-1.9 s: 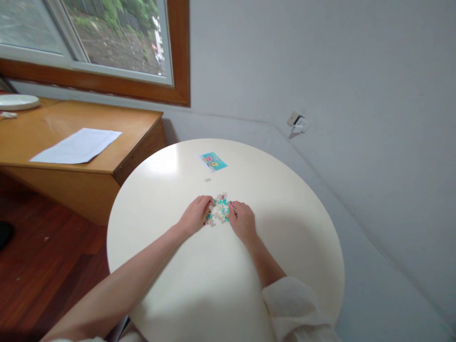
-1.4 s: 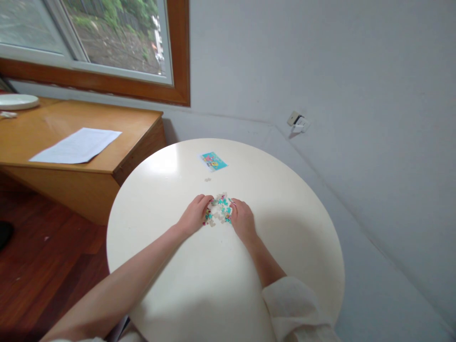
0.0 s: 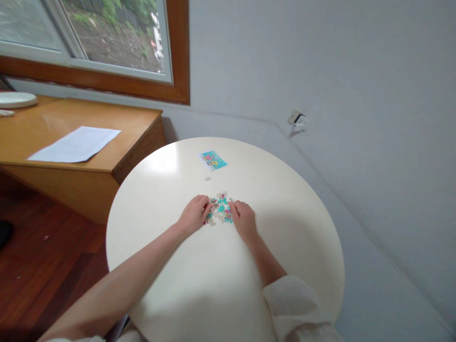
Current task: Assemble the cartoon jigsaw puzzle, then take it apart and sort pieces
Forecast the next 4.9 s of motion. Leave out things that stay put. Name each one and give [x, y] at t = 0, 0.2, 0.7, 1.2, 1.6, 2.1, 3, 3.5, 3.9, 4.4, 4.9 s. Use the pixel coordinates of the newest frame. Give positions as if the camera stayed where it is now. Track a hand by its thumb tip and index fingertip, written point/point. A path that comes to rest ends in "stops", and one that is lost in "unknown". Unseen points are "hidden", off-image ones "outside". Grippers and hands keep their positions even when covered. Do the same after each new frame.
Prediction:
left hand: [213, 204]/[207, 210] [212, 204]/[207, 211] [213, 203]/[210, 212] [211, 202]/[214, 202] [210, 202]/[214, 198] [208, 201]/[213, 199] [203, 205]/[200, 212] [203, 204]/[200, 213] [207, 201]/[201, 210] [206, 201]/[200, 210] [210, 204]/[197, 208]
right hand: [230, 203]/[231, 212] [229, 203]/[232, 213] [235, 201]/[233, 212] [237, 201]/[230, 202] [238, 200]/[231, 201] [243, 199]/[236, 199] [253, 196]/[246, 198] stops

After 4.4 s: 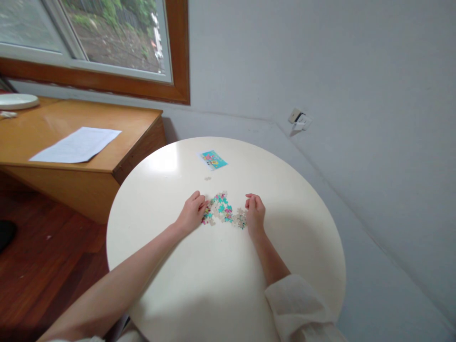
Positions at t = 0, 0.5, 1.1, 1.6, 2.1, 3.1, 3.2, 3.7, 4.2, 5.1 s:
pile of small jigsaw pieces: [222, 211] [222, 211] [222, 212] [219, 211] [216, 211] [222, 207] [222, 207] [222, 207] [222, 207] [225, 199]
left hand: [206, 201]/[199, 210] [210, 204]/[197, 208] [206, 192]/[202, 199] [214, 193]/[215, 186] [202, 229]/[198, 198] [195, 271]/[201, 232] [197, 270]/[203, 233] [200, 267]/[204, 233] [200, 267]/[203, 232] [201, 234]/[204, 218]
right hand: [253, 195]/[246, 198] [252, 196]/[245, 198] [251, 195]/[245, 198] [251, 195]/[244, 198] [239, 211]/[243, 200] [237, 265]/[235, 235] [236, 264]/[233, 237] [235, 261]/[232, 235] [236, 249]/[233, 230] [221, 205]/[221, 194]

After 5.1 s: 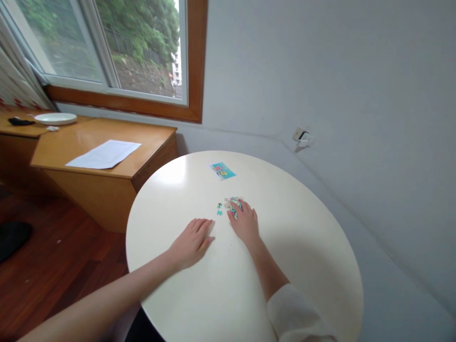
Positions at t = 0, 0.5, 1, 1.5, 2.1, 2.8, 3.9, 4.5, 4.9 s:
pile of small jigsaw pieces: [234, 206] [238, 204] [238, 204] [239, 205] [239, 206] [243, 207] stops
green multicolored jigsaw piece: hidden hidden hidden hidden hidden [218, 209] [215, 232] stops
left hand: [211, 237]/[214, 223] [219, 206]/[220, 203] [215, 207]/[220, 207] [214, 207]/[220, 207] [214, 206]/[220, 204] [213, 205]/[216, 205] [221, 209]/[224, 208] [215, 207]/[221, 207] [213, 206]/[219, 206]
right hand: [230, 212]/[230, 202] [238, 210]/[236, 201] [232, 211]/[229, 209] [241, 205]/[236, 208] [242, 206]/[236, 203] [220, 218]/[214, 212] [230, 217]/[220, 211] [227, 213]/[224, 206] [228, 212]/[224, 207]

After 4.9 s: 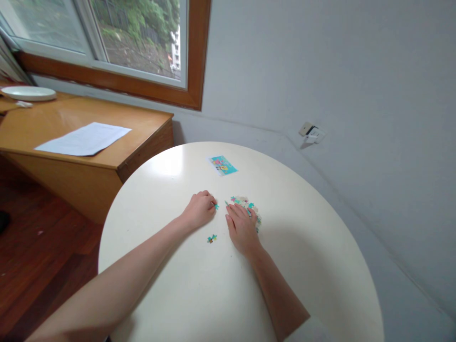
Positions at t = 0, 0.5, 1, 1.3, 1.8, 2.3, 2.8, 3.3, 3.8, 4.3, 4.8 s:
light blue jigsaw piece: hidden hidden hidden hidden hidden hidden hidden [229, 212] [220, 220] [222, 218] hidden
left hand: [211, 207]/[217, 206] [212, 206]/[217, 206] [211, 206]/[217, 206] [211, 206]/[217, 205] [216, 213]/[229, 206] [205, 205]/[219, 202] [211, 207]/[220, 204] [207, 204]/[216, 203] [206, 204]/[216, 203] [214, 217]/[221, 224] [205, 201]/[211, 204]
right hand: [228, 215]/[223, 208] [226, 216]/[220, 211] [227, 216]/[221, 209] [231, 213]/[226, 208] [234, 213]/[226, 208] [242, 216]/[234, 214] [239, 214]/[234, 212] [234, 213]/[228, 211] [229, 216]/[221, 218] [243, 217]/[234, 217] [232, 218]/[230, 213]

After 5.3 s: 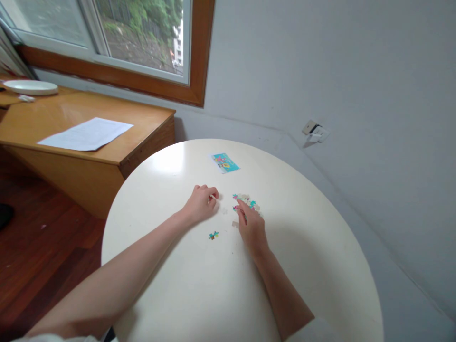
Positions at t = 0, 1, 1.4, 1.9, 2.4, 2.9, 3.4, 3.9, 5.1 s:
pink and teal jigsaw piece: [235, 208] [214, 228] stops
left hand: [211, 199]/[218, 200] [220, 210]/[223, 210] [220, 209]/[222, 210] [223, 211]/[223, 207] [219, 202]/[221, 206] [219, 201]/[221, 204] [219, 209]/[221, 208] [220, 209]/[222, 208] [226, 217]/[231, 214]
right hand: [239, 210]/[233, 200] [219, 224]/[217, 227] [239, 215]/[235, 214] [233, 220]/[232, 223] [237, 211]/[232, 212] [241, 222]/[235, 221] [238, 220]/[235, 220] [238, 220]/[234, 220] [250, 211]/[244, 209]

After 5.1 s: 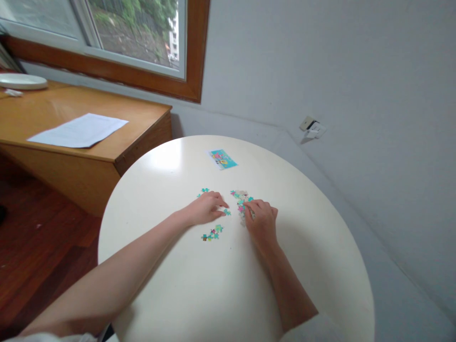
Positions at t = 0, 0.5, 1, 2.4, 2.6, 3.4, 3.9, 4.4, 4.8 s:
teal jigsaw piece: [227, 213] [228, 213] [227, 212] [227, 213] [228, 213] [228, 212] [228, 212] [228, 212] [218, 199]
turquoise jigsaw piece: hidden hidden hidden [235, 210] [231, 212] [225, 221] stops
left hand: [225, 213]/[229, 210] [222, 214]/[227, 213] [223, 214]/[228, 209] [222, 213]/[228, 212] [221, 212]/[228, 211] [221, 211]/[227, 210] [221, 211]/[227, 209] [215, 211]/[229, 214] [214, 203]/[219, 204]
right hand: [248, 207]/[242, 205] [244, 207]/[245, 206] [244, 207]/[248, 204] [233, 212]/[234, 206] [231, 216]/[229, 208] [240, 214]/[232, 210] [239, 214]/[228, 209] [250, 210]/[242, 208] [243, 207]/[242, 200]

